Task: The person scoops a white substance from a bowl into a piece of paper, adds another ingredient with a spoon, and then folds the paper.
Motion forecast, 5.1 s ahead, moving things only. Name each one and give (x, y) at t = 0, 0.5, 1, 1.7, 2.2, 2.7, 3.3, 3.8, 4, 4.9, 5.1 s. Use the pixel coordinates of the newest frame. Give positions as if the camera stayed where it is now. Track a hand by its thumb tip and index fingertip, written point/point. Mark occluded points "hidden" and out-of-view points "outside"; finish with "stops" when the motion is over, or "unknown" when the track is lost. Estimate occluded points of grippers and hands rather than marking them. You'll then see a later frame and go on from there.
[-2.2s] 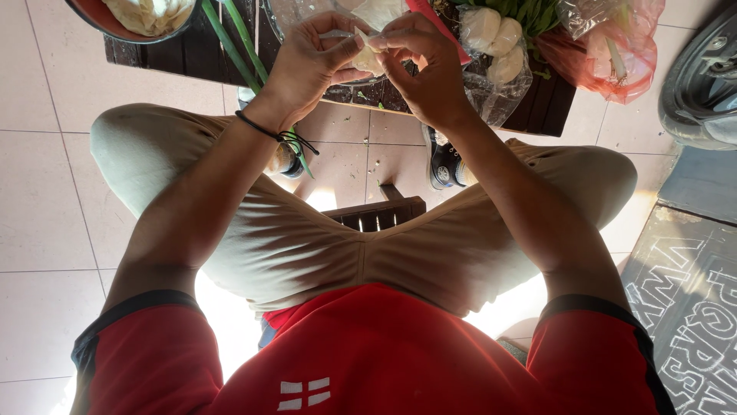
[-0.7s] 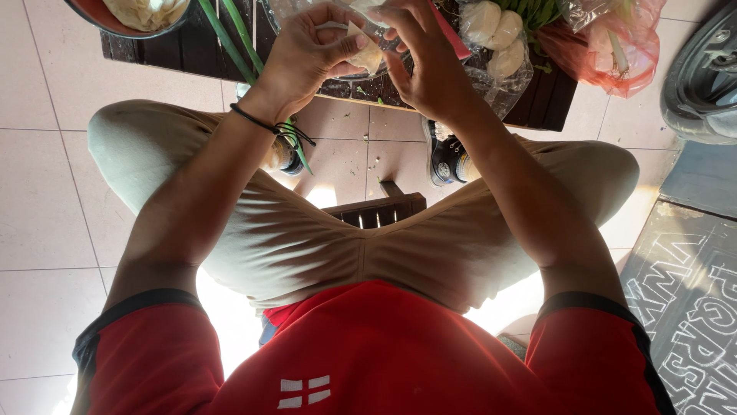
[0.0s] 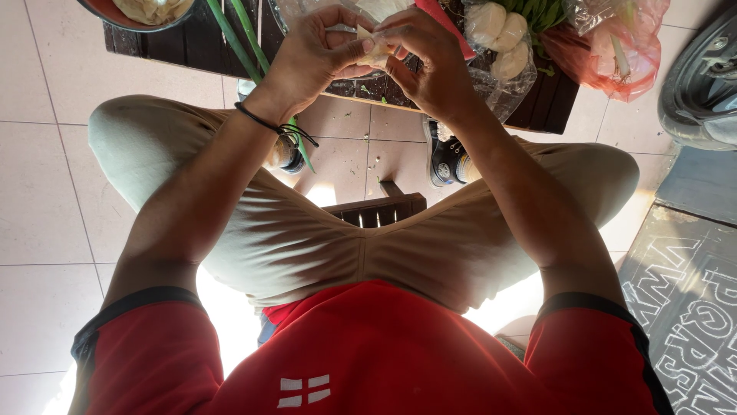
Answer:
folded dumpling wrapper: (372, 50) (371, 48) (377, 61) (376, 55) (384, 43) (375, 39) (368, 17) outside (405, 14) (421, 39) (423, 43)
left hand: (370, 45)/(372, 31) (371, 45)/(375, 32) (381, 74)/(382, 35) (376, 54)/(384, 26) (380, 56)/(380, 39) (372, 48)/(374, 26) (372, 26)/(370, 5) (402, 3)/outside (413, 18)/outside (423, 45)/(428, 23) (421, 46)/(431, 16)
right hand: (377, 62)/(375, 37) (379, 54)/(385, 41) (383, 69)/(393, 54) (388, 48)/(391, 44) (394, 43)/(407, 26) (389, 47)/(396, 32) (432, 9)/outside (445, 25)/(442, 16) (449, 22)/(449, 10) (429, 49)/(433, 37) (425, 57)/(431, 36)

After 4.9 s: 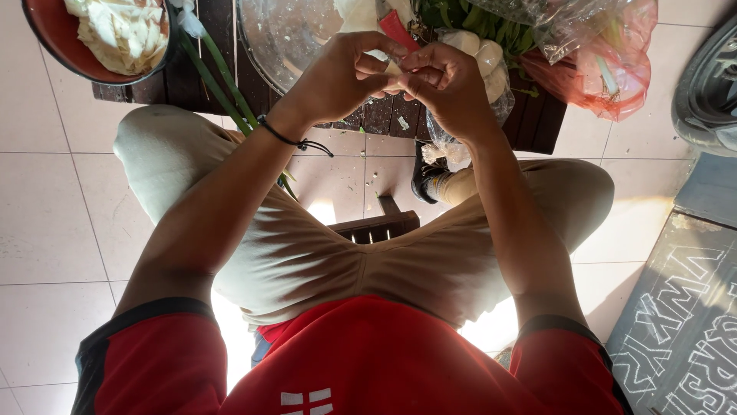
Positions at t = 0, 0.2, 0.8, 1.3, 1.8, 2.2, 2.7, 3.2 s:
folded dumpling wrapper: (394, 71) (396, 74) (407, 60) (400, 57) (398, 64) (395, 63) (397, 70) (388, 47)
left hand: (395, 77)/(399, 57) (393, 78)/(401, 50) (399, 67)/(394, 37) (391, 57)/(393, 57) (404, 80)/(402, 63) (403, 77)/(402, 62) (396, 61)/(396, 56) (384, 49)/(384, 38)
right hand: (402, 80)/(407, 68) (400, 87)/(405, 67) (408, 73)/(412, 62) (414, 70)/(418, 40) (408, 67)/(419, 51) (409, 64)/(418, 52) (411, 62)/(417, 52) (421, 49)/(420, 43)

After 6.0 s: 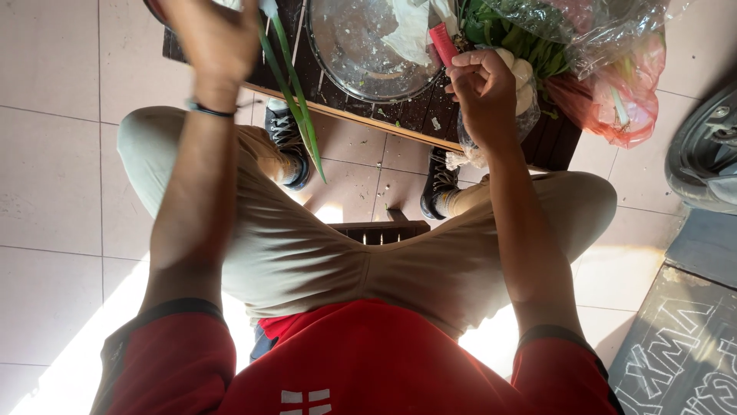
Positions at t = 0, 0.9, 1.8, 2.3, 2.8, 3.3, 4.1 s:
white bowl: hidden hidden (430, 45) (386, 78) (371, 77) (370, 76) (387, 74)
metal spoon: hidden hidden (453, 47) (429, 59) (400, 94) (400, 84) (393, 96)
left hand: (280, 8)/(255, 23) outside outside (393, 18)/(386, 20) (393, 20)/(384, 23) (383, 14)/(378, 19) (391, 11)/(387, 16)
right hand: (453, 72)/(456, 65) (465, 69)/(479, 41) (467, 72)/(472, 66) (506, 88)/(479, 67) (453, 104)/(430, 94) (460, 96)/(436, 86) (455, 104)/(429, 96)

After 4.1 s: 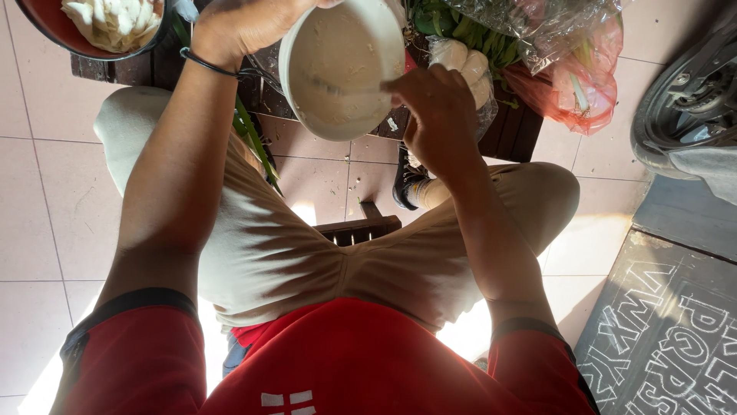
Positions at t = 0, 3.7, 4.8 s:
white bowl: (342, 68) (339, 37) (345, 46)
metal spoon: (349, 91) (345, 74) (356, 80)
left hand: (337, 2)/(336, 7) outside (339, 6)/outside
right hand: (414, 95)/(385, 89) (408, 106)/(373, 77) (422, 91)/(386, 76)

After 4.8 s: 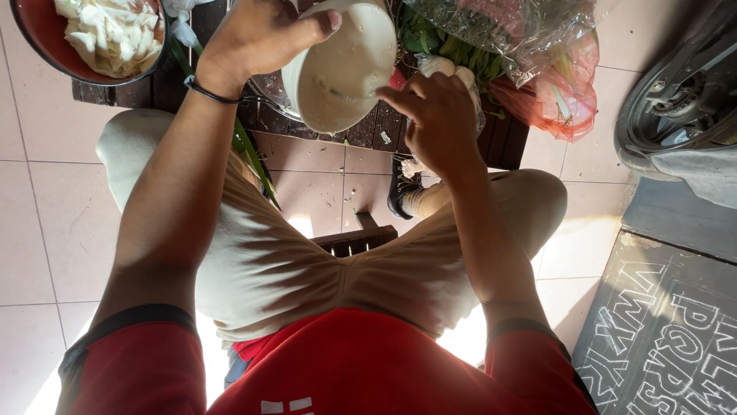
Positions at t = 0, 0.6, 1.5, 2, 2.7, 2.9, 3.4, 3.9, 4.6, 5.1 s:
white bowl: (340, 65) (331, 57) (357, 37) (398, 29) (381, 39) (381, 34) (366, 44) outside outside outside
metal spoon: (351, 97) (339, 102) (378, 59) (349, 91) (349, 95) (358, 84) (351, 84) (366, 52) (362, 66) (366, 72)
left hand: (334, 28)/(320, 9) (329, 31)/(319, 3) (321, 6)/outside (338, 20)/outside (334, 6)/outside (332, 4)/outside (337, 26)/outside outside outside (343, 49)/outside
right hand: (415, 105)/(380, 92) (397, 127)/(359, 101) (423, 99)/(401, 68) (386, 119)/(367, 100) (416, 115)/(379, 98) (415, 105)/(383, 88) (405, 114)/(377, 86) (396, 91)/(381, 74) (403, 107)/(387, 79) (413, 104)/(386, 82)

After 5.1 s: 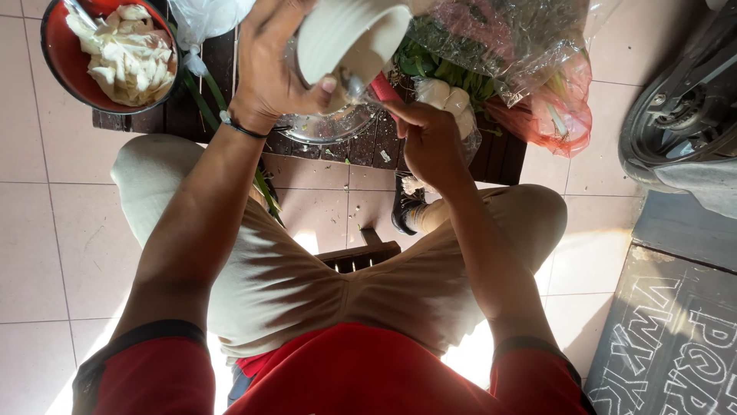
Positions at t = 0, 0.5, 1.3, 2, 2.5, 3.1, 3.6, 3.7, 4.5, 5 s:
white bowl: (351, 40) (323, 17) outside outside stops
metal spoon: (365, 95) (369, 62) (425, 49) (413, 52) (398, 59) (352, 101) (340, 104) (339, 105) (357, 107) (333, 103)
flat white dumpling wrapper: hidden hidden hidden (346, 68) (324, 87) (315, 92) stops
left hand: (339, 76)/outside outside (342, 50)/(340, 42) (348, 62)/(353, 55) (324, 75)/(318, 56) (306, 66)/(306, 58) (306, 61)/(304, 54) (306, 62)/(304, 54) (301, 63)/(297, 55) (298, 63)/(295, 54)
right hand: (411, 123)/(384, 103) (403, 114)/(388, 94) (434, 93)/(425, 73) (426, 99)/(415, 78) (418, 104)/(409, 85) (391, 128)/(373, 106) (377, 128)/(357, 109) (378, 129)/(359, 111) (402, 129)/(382, 108) (374, 123)/(354, 105)

